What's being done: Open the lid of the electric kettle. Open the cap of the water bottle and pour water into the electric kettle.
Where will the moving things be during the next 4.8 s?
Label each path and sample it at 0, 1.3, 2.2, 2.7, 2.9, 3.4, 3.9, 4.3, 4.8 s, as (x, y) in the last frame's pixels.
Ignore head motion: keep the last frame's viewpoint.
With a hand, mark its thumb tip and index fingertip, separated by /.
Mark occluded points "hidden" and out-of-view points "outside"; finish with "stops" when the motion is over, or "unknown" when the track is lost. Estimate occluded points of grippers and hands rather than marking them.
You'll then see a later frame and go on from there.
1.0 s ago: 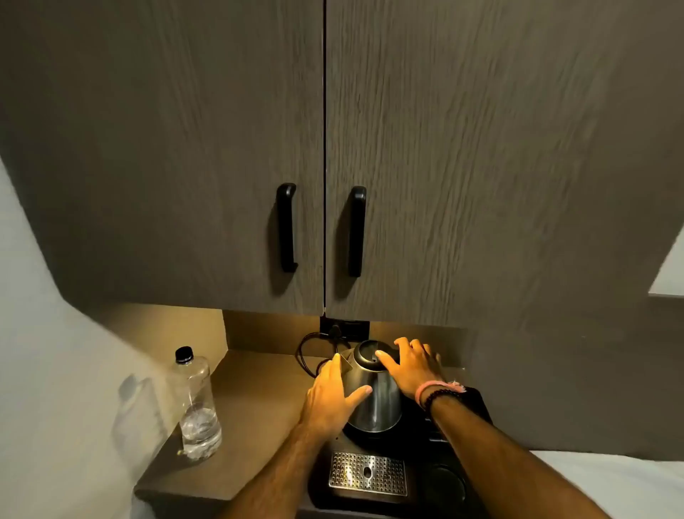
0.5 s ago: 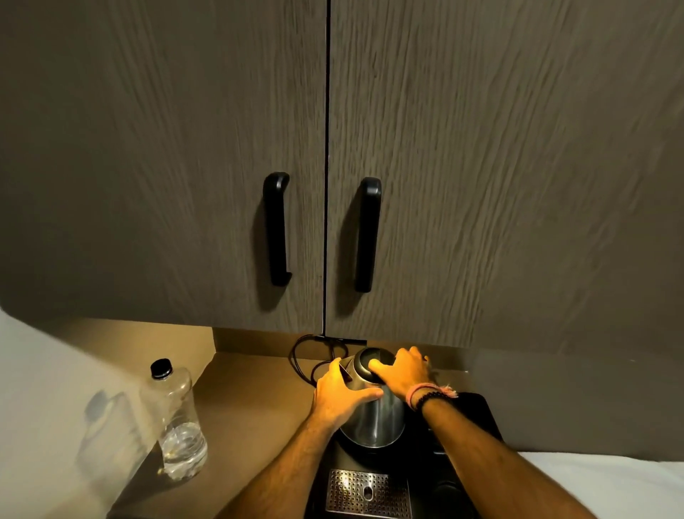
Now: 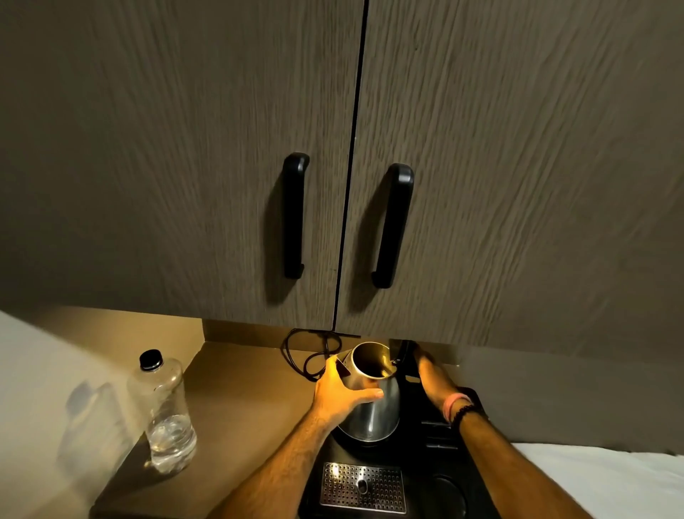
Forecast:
stainless steel electric kettle: (369, 398) (259, 415) stops
clear plastic water bottle: (164, 415) (164, 415) (164, 415) (164, 415) (164, 415) (164, 415) (175, 416) (174, 430) (167, 426)
small black bottle cap: (151, 360) (151, 360) (156, 353) (162, 358) (213, 457) (208, 486) stops
left hand: (382, 392)/(344, 358) (267, 409)/(219, 386) (159, 355)/(157, 340) (179, 363)/(164, 347) (221, 464)/(216, 441) (203, 452)/(167, 454) (205, 405)/(168, 369) (205, 437)/(196, 388) (190, 444)/(190, 390)
right hand: (414, 351)/(406, 359) (281, 356)/(283, 367) (294, 374)/(291, 341) (295, 375)/(295, 343) (290, 373)/(297, 343) (288, 374)/(296, 343) (288, 375)/(296, 345) (286, 381)/(292, 346) (282, 372)/(296, 345)

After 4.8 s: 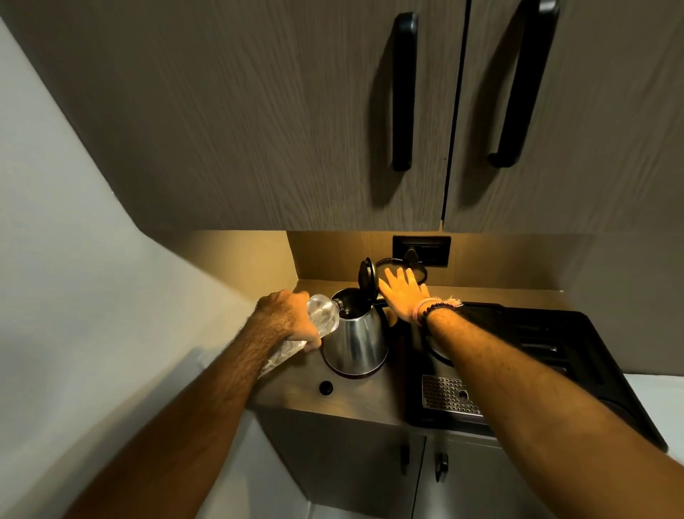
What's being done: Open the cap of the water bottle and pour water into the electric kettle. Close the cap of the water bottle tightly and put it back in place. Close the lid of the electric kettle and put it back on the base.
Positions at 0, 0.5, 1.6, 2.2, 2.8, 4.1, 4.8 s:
small black bottle cap: (326, 387) (326, 387) (326, 387) (330, 386) (263, 285) stops
left hand: (310, 349)/(301, 309) (313, 348)/(301, 310) (307, 331)/(256, 317) (327, 386)/(328, 381) (272, 280)/(265, 275) (359, 321)/(331, 286) (367, 323)/(309, 307)
right hand: (377, 295)/(386, 272) (381, 295)/(387, 274) (384, 297)/(388, 275) (386, 299)/(386, 277) (383, 298)/(387, 277) (367, 289)/(381, 272) (387, 310)/(389, 291)

